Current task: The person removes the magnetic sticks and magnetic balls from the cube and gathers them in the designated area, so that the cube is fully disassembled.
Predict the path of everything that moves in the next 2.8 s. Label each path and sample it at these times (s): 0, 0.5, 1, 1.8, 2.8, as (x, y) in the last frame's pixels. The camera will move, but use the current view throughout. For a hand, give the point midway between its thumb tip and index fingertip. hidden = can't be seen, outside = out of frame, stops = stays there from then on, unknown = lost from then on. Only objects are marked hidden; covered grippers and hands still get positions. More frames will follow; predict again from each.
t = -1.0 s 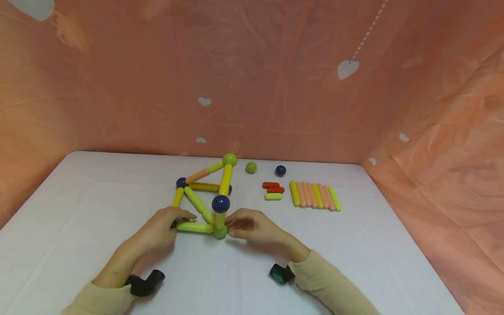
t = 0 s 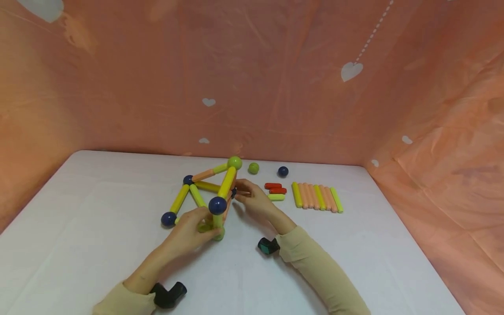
magnetic stick-and-ball cube frame: (206, 203) (205, 204) (216, 200) (222, 204) (222, 205)
green magnetic ball: (235, 164) (235, 164) (252, 178) (253, 193) (252, 192)
long peach magnetic stick: (203, 175) (204, 176) (230, 176) (245, 185) (244, 185)
long peach magnetic stick: (234, 180) (233, 182) (248, 194) (249, 209) (249, 210)
long yellow magnetic stick: (227, 183) (226, 183) (226, 189) (224, 192) (223, 192)
short lime-green magnetic stick: (220, 168) (222, 168) (240, 177) hidden hidden
dark blue magnetic ball: (217, 206) (215, 207) (200, 201) (193, 192) (194, 192)
left hand: (217, 227) (216, 227) (203, 223) (197, 210) (217, 192)
right hand: (230, 190) (228, 189) (243, 203) (256, 198) (243, 193)

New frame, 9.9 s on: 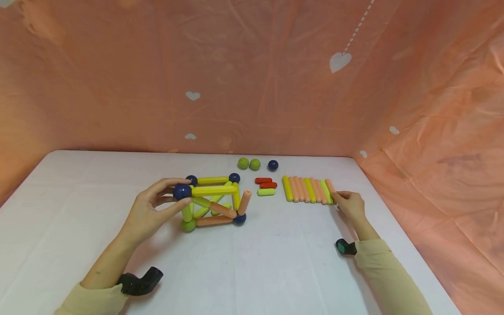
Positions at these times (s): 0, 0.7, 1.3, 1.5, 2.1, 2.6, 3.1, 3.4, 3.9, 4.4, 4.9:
long peach magnetic stick: (244, 203) (244, 204) (244, 205) (245, 203) (248, 202) (274, 191) (288, 187) (294, 187) (306, 185) (314, 185) (329, 184)
right hand: (331, 194) (286, 191) (248, 210) (241, 213) (238, 212) (262, 199) (287, 196) (295, 194) (308, 191) (315, 190) (328, 188)

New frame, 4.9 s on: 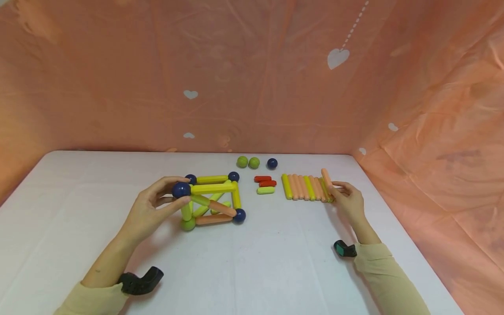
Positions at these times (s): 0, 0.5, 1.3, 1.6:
long peach magnetic stick: (328, 181) (335, 187) (337, 191) (337, 191)
right hand: (327, 185) (337, 192) (298, 181) (282, 180)

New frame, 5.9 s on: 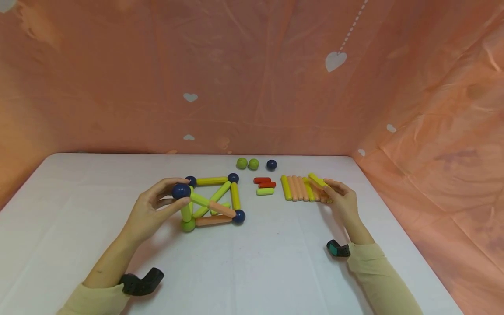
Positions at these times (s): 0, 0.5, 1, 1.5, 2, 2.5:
long yellow magnetic stick: (320, 182) (330, 181) (338, 183) stops
right hand: (322, 184) (333, 184) (341, 186) (341, 191) (333, 185) (292, 184)

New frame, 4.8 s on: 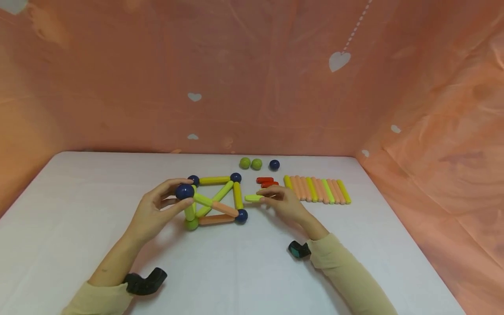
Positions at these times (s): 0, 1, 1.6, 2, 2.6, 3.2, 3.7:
short lime-green magnetic stick: (254, 199) (266, 197) stops
dark blue magnetic ball: (185, 192) (184, 191) (185, 192) (184, 192) (187, 191) (198, 185) (191, 187)
left hand: (189, 191) (188, 190) (187, 201) stops
right hand: (255, 198) (256, 191) (219, 193) (184, 193) (184, 190) (195, 185) (187, 187)

